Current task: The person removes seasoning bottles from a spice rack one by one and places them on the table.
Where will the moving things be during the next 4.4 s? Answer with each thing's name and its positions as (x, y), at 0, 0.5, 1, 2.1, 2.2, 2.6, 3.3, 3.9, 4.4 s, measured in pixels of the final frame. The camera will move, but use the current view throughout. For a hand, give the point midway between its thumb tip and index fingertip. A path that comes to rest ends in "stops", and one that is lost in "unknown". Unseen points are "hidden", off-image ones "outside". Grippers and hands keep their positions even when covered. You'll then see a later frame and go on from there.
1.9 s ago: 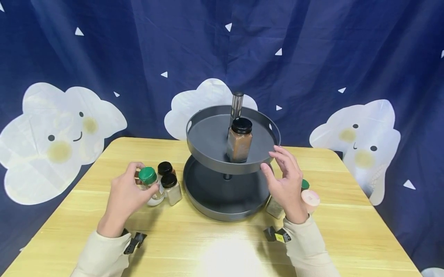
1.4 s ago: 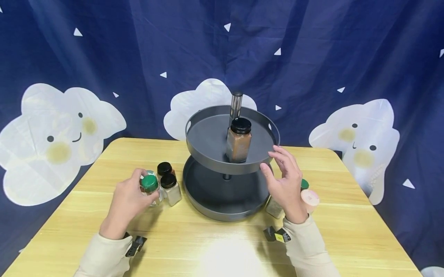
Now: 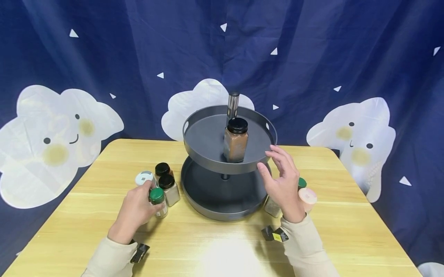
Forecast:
black-lidded square jar of brown spice: (236, 141) (236, 141) (236, 141) (236, 141) (236, 141) (216, 138) (216, 137) (213, 131) (210, 129)
left hand: (157, 200) (157, 201) (157, 199) (206, 141) (210, 139) (216, 133) (214, 131) (214, 127) (210, 126)
right hand: (262, 160) (259, 160) (257, 162) (235, 169) (234, 169) (234, 170) (236, 169) (239, 167) (250, 169)

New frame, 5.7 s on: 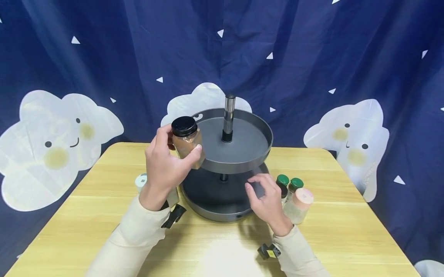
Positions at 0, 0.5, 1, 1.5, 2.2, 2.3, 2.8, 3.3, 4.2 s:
black-lidded square jar of brown spice: (188, 142) (182, 151) (179, 161) (181, 173) (176, 186) (176, 188) (175, 192) (176, 197) (180, 201)
left hand: (186, 137) (178, 146) (176, 158) (177, 170) (174, 184) (173, 185) (173, 190) (174, 195) (179, 200)

